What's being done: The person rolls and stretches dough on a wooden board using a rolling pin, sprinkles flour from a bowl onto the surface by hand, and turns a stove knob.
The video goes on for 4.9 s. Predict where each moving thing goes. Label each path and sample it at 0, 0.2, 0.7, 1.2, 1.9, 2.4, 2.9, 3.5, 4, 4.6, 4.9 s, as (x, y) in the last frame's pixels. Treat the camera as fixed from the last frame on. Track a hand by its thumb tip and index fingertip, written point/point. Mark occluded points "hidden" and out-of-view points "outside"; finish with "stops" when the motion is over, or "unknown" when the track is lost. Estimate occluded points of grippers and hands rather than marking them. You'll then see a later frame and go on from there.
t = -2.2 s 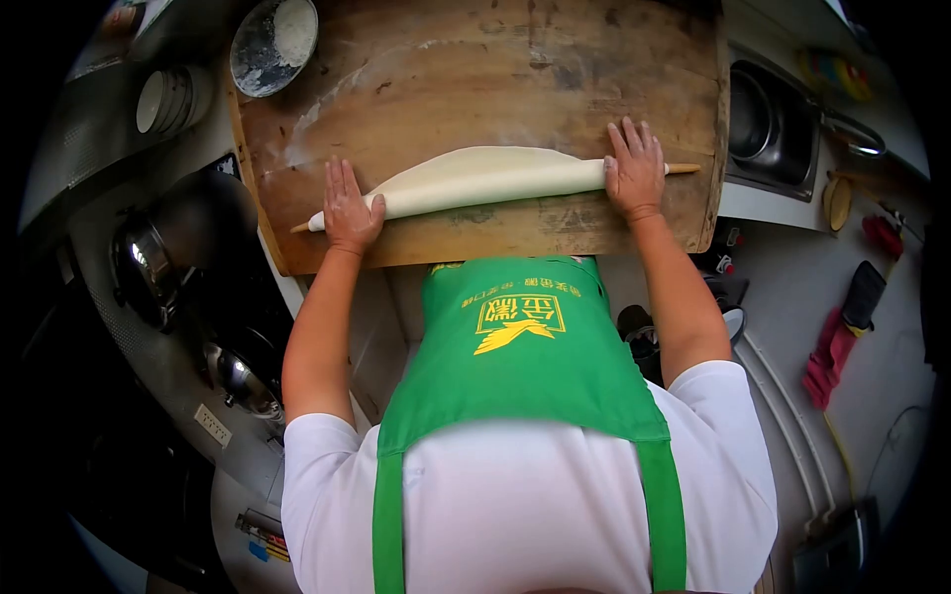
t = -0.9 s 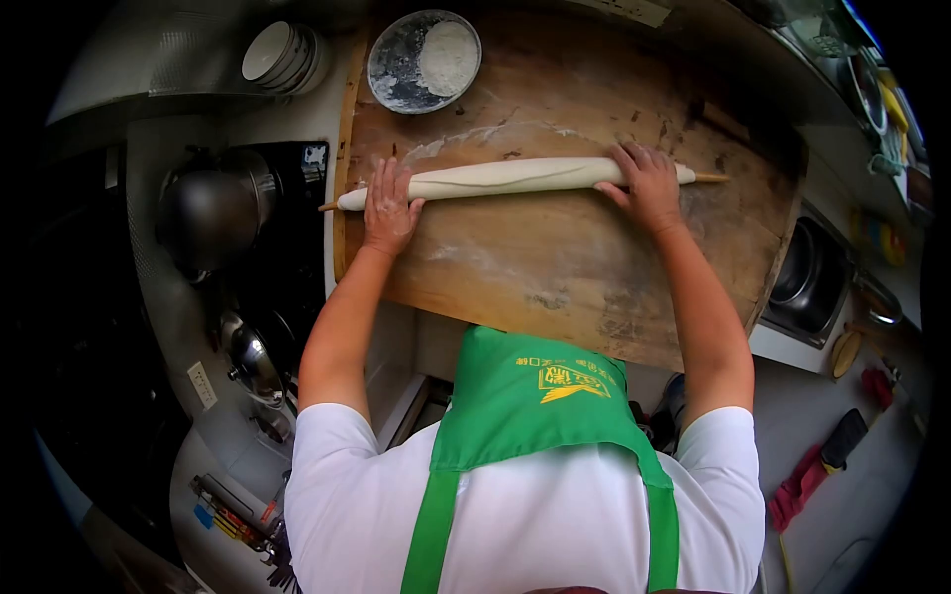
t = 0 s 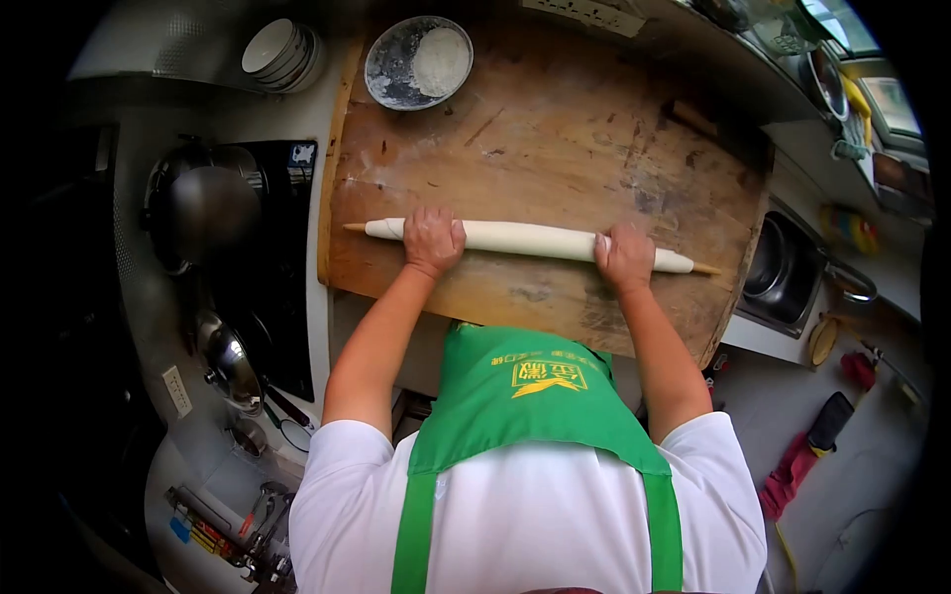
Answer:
long wooden rolling pin: (530, 241) (559, 269) (574, 262) (578, 256) (569, 265) (564, 270) (568, 257) (568, 257) (587, 212) (553, 223) (527, 257)
sheet of dough: (528, 241) (553, 268) (566, 261) (571, 254) (566, 250) (561, 254) (565, 240) (583, 236) (581, 205) (551, 206) (524, 234)
left hand: (462, 235)/(453, 227) (535, 285)/(537, 248) (542, 250)/(535, 209) (512, 212)/(485, 166) (458, 237)/(422, 199) (444, 238)/(414, 199) (508, 187)/(515, 137) (540, 173)/(557, 140) (527, 176)/(533, 142) (448, 214)/(446, 177) (392, 252)/(393, 230)
right hand: (597, 246)/(611, 246) (594, 271)/(607, 254) (579, 257)/(592, 226) (636, 231)/(656, 204) (662, 270)/(686, 251) (668, 280)/(693, 263) (639, 216)/(661, 173) (667, 198)/(697, 179) (636, 202)/(661, 178) (649, 267)/(670, 237) (636, 297)/(644, 276)

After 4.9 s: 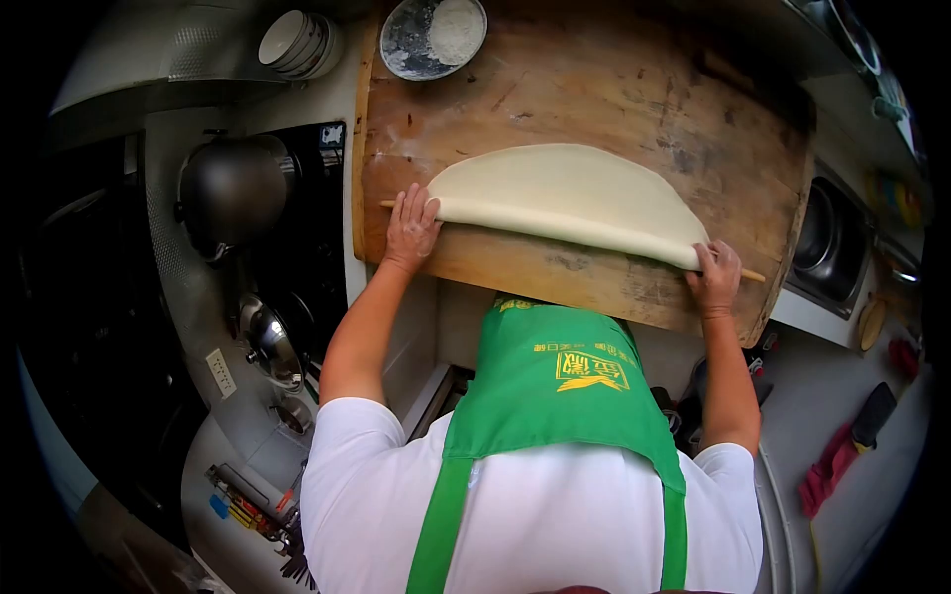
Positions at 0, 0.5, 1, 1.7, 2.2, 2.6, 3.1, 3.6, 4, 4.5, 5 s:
long wooden rolling pin: (568, 227) (499, 182) (581, 268) (620, 235) (619, 221) (622, 229) (625, 213) (615, 206) (614, 210) (611, 225) (625, 157)
sheet of dough: (565, 203) (478, 160) (574, 243) (611, 224) (614, 217) (617, 224) (618, 212) (609, 206) (607, 210) (605, 222) (621, 156)
left hand: (429, 224)/(428, 202) (437, 181)/(425, 143) (557, 291)/(547, 242) (558, 190)/(541, 144) (500, 178)/(475, 140) (468, 184)/(441, 147) (497, 186)/(481, 142) (569, 187)/(546, 141) (519, 193)/(495, 149) (479, 198)/(451, 164) (500, 163)/(479, 122)
right hand: (684, 272)/(692, 250) (598, 203)/(606, 180) (677, 304)/(695, 278) (648, 217)/(661, 189) (720, 223)/(728, 202) (739, 235)/(753, 214) (717, 221)/(746, 199) (647, 200)/(676, 174) (696, 219)/(719, 196) (722, 232)/(746, 216) (705, 199)/(738, 176)

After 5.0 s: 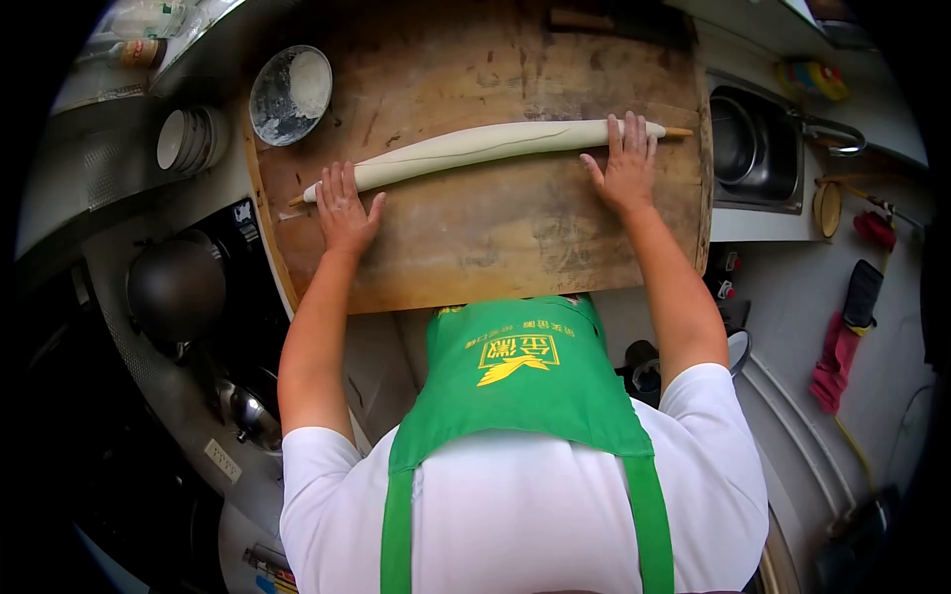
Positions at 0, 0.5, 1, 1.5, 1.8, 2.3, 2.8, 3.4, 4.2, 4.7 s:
long wooden rolling pin: (484, 143) (476, 180) (449, 214) (404, 155) (376, 109) (346, 110) (411, 190) (471, 276) (510, 336) (696, 260)
sheet of dough: (484, 143) (474, 154) (441, 169) (404, 122) (383, 80) (362, 73) (396, 108) (428, 155) (444, 190) (457, 186)
metal bowl of flour: (291, 95) (291, 95) (287, 95) (263, 82) stops
left hand: (379, 191)/(348, 162) (375, 237)/(345, 213) (292, 133)/(307, 130) (250, 120)/(268, 122) (234, 159)/(242, 154) (334, 123)/(329, 107) (416, 250)/(402, 218) (433, 288)/(412, 258) (438, 331)/(418, 314) (427, 293)/(429, 280)
right hand: (587, 149)/(613, 113) (593, 191)/(618, 156) (511, 229)/(497, 196) (479, 175)/(454, 151) (443, 127)/(419, 105) (425, 123)/(420, 110) (504, 242)/(503, 204) (555, 261)/(561, 227) (612, 291)/(604, 285) (665, 341)/(677, 331)

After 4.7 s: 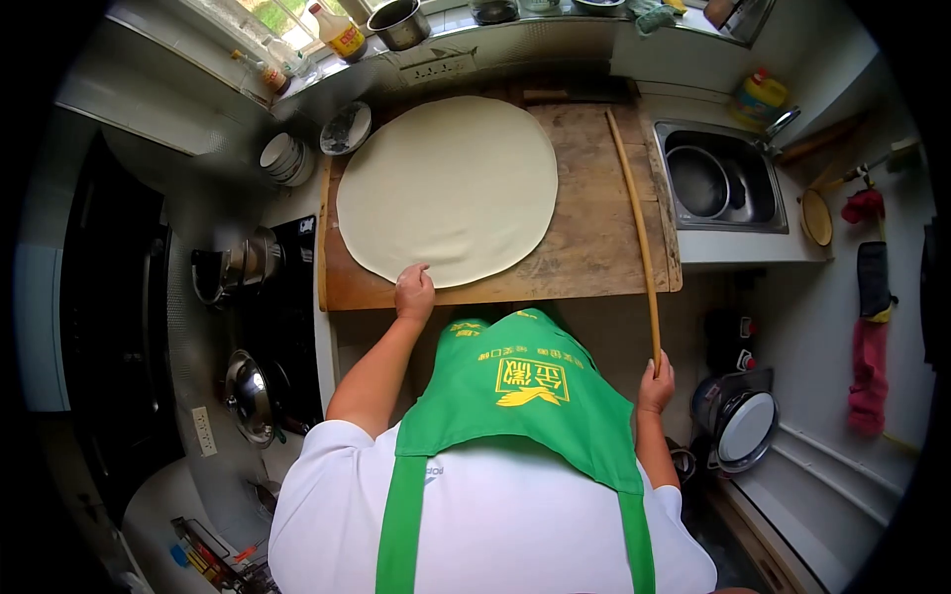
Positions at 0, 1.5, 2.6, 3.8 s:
sheet of dough: (449, 190) (408, 178) (436, 199) (412, 180)
left hand: (419, 273)/(423, 267) (344, 195)/(326, 186) (351, 195)/(352, 209) (273, 126)/(296, 143)
right hand: (651, 361)/(661, 347) (388, 254)/(386, 230) (508, 273)/(505, 277) (554, 148)/(523, 152)

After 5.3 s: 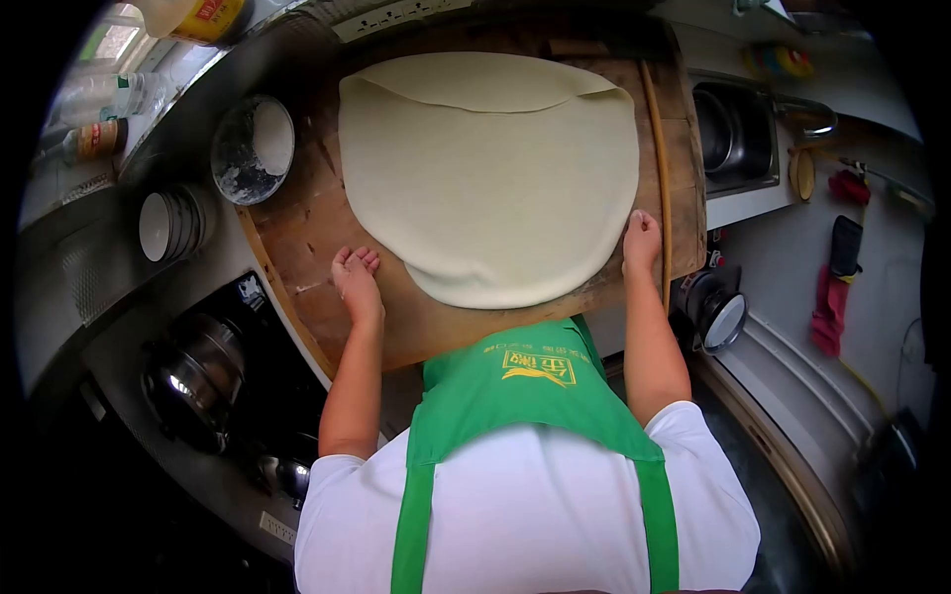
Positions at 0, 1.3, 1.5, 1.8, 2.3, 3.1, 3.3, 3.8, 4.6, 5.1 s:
sheet of dough: (490, 178) (500, 189) (502, 197) (501, 193) (509, 199) (511, 214) (500, 208) (499, 193) stops
left hand: (349, 251)/(346, 243) (411, 278)/(413, 279) (455, 288)/(454, 299) (475, 295)/(476, 302) (488, 297)/(496, 305) (488, 310)/(509, 322) (476, 281)/(450, 261) (408, 194)/(362, 175) (526, 297)/(533, 265) (414, 291)/(382, 282)
right hand: (635, 210)/(635, 212) (591, 279)/(583, 282) (607, 260)/(596, 265) (616, 226)/(610, 224) (613, 254)/(628, 235) (583, 306)/(584, 301) (575, 283)/(572, 256) (520, 193)/(522, 154) (583, 277)/(605, 233) (593, 289)/(596, 258)

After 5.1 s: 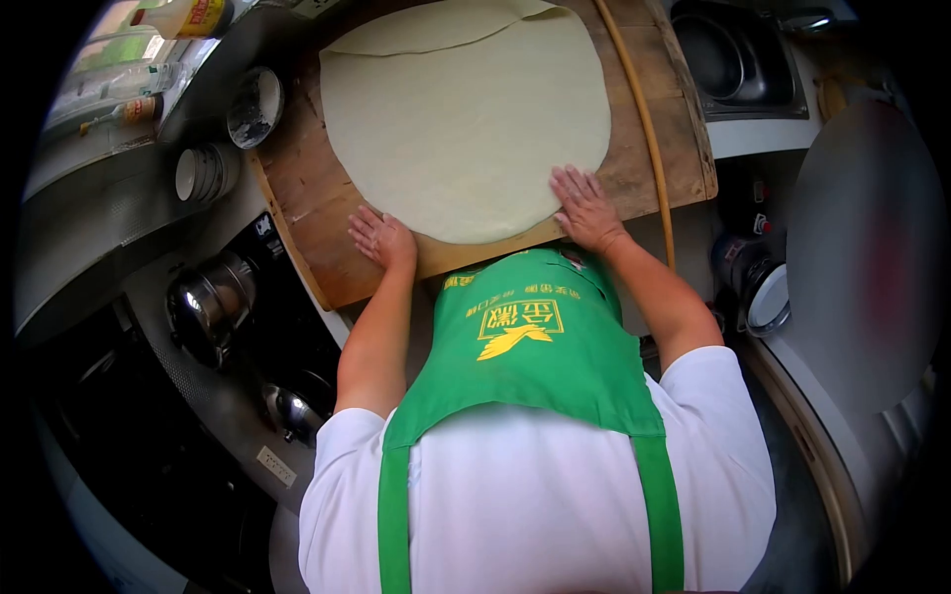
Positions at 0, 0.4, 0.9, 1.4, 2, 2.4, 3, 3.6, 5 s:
long wooden rolling pin: (649, 134) (632, 93) (493, 227) (483, 224) (478, 212) (476, 212) (479, 212) (492, 209) (482, 178)
left hand: (388, 215)/(361, 208) (386, 228)/(382, 223) (443, 248)/(448, 242) (453, 244)/(460, 236) (451, 234)/(456, 231) (435, 213)/(440, 209) (478, 222)/(481, 200) (483, 238)/(489, 209) (478, 164)/(461, 126)
right hand: (569, 211)/(567, 175) (650, 179)/(663, 162) (504, 227)/(495, 218) (507, 242)/(495, 218) (501, 241)/(490, 211) (499, 222)/(490, 209) (486, 189)/(489, 183) (516, 238)/(498, 214) (487, 169)/(494, 129)

